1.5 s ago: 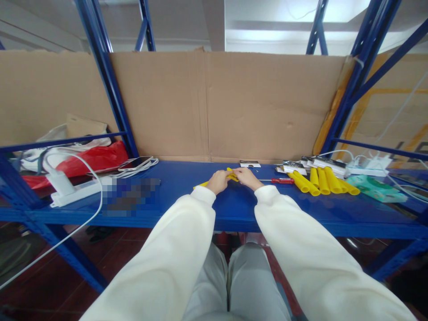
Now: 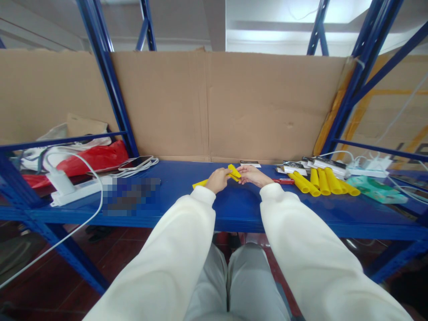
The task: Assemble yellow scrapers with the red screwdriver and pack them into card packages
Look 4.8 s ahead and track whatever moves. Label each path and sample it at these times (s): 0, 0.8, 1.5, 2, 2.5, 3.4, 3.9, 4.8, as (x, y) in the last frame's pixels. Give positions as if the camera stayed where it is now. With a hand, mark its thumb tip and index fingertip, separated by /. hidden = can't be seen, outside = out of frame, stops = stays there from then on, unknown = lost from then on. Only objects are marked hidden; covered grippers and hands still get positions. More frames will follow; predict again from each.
left hand: (227, 177)/(232, 172) (228, 175)/(235, 173) (227, 174)/(233, 171) (229, 174)/(235, 173) (231, 178)/(238, 172) (233, 181)/(237, 179) stops
right hand: (235, 177)/(235, 171) (235, 178)/(239, 178) (234, 172)/(239, 173) (233, 170)/(237, 173) (240, 169)/(241, 171) (246, 174)/(242, 174) (244, 172)/(245, 174) (237, 170)/(236, 171)

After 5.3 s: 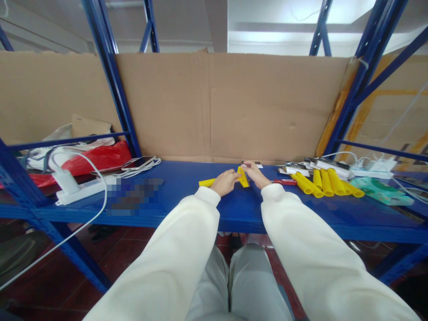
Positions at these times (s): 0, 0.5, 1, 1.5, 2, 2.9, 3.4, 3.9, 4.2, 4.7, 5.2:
yellow scraper: (241, 177) (235, 174) (234, 173) (234, 177) (234, 180) (231, 164) (233, 165) (231, 164) (231, 165) (230, 164) (217, 165)
left hand: (236, 179)/(241, 177) (231, 178)/(233, 169) (228, 176)/(232, 167) (231, 180)/(235, 173) (231, 183)/(236, 178) (233, 171)/(234, 170) (235, 172)/(235, 171) (234, 172)/(234, 171) (234, 172)/(234, 171) (234, 171)/(234, 169) (221, 170)/(220, 168)
right hand: (241, 166)/(241, 162) (233, 175)/(235, 177) (244, 165)/(240, 167) (263, 175)/(256, 171) (261, 174)/(257, 174) (239, 166)/(239, 169) (239, 168)/(238, 171) (239, 168)/(237, 171) (238, 168)/(237, 170) (236, 166)/(236, 161) (272, 174)/(266, 173)

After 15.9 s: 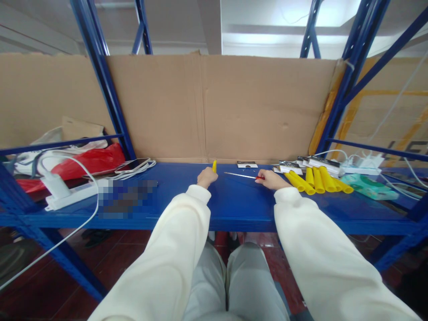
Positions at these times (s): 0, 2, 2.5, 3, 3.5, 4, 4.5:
yellow scraper: (214, 168) (231, 177) (231, 177) (231, 177) (230, 175) stops
left hand: (215, 176)/(213, 174) (228, 181)/(231, 174) (228, 181)/(232, 175) (227, 181)/(231, 174) (226, 179)/(230, 172) (226, 178)/(229, 172) (226, 175)/(229, 169)
right hand: (256, 180)/(257, 179) (244, 174)/(244, 174) (242, 176)/(243, 174) unknown

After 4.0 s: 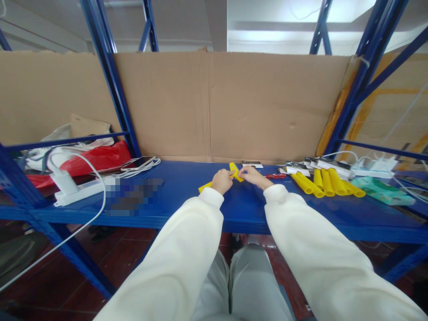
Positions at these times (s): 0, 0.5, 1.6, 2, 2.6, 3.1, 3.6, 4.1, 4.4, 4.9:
yellow scraper: (234, 174) (235, 172) (227, 170) (229, 182) stops
left hand: (230, 178)/(234, 171) (231, 175)/(234, 169) (229, 173)/(231, 158) (235, 178)/(229, 164) (235, 179)/(231, 165) (235, 178)/(230, 165) (237, 179)/(234, 165) (239, 179)/(238, 165) stops
right hand: (239, 175)/(238, 176) (237, 171)/(239, 167) (264, 171)/(259, 169) (262, 172)/(259, 171) (258, 172)/(257, 169) (260, 174)/(258, 170) (238, 165)/(241, 163) stops

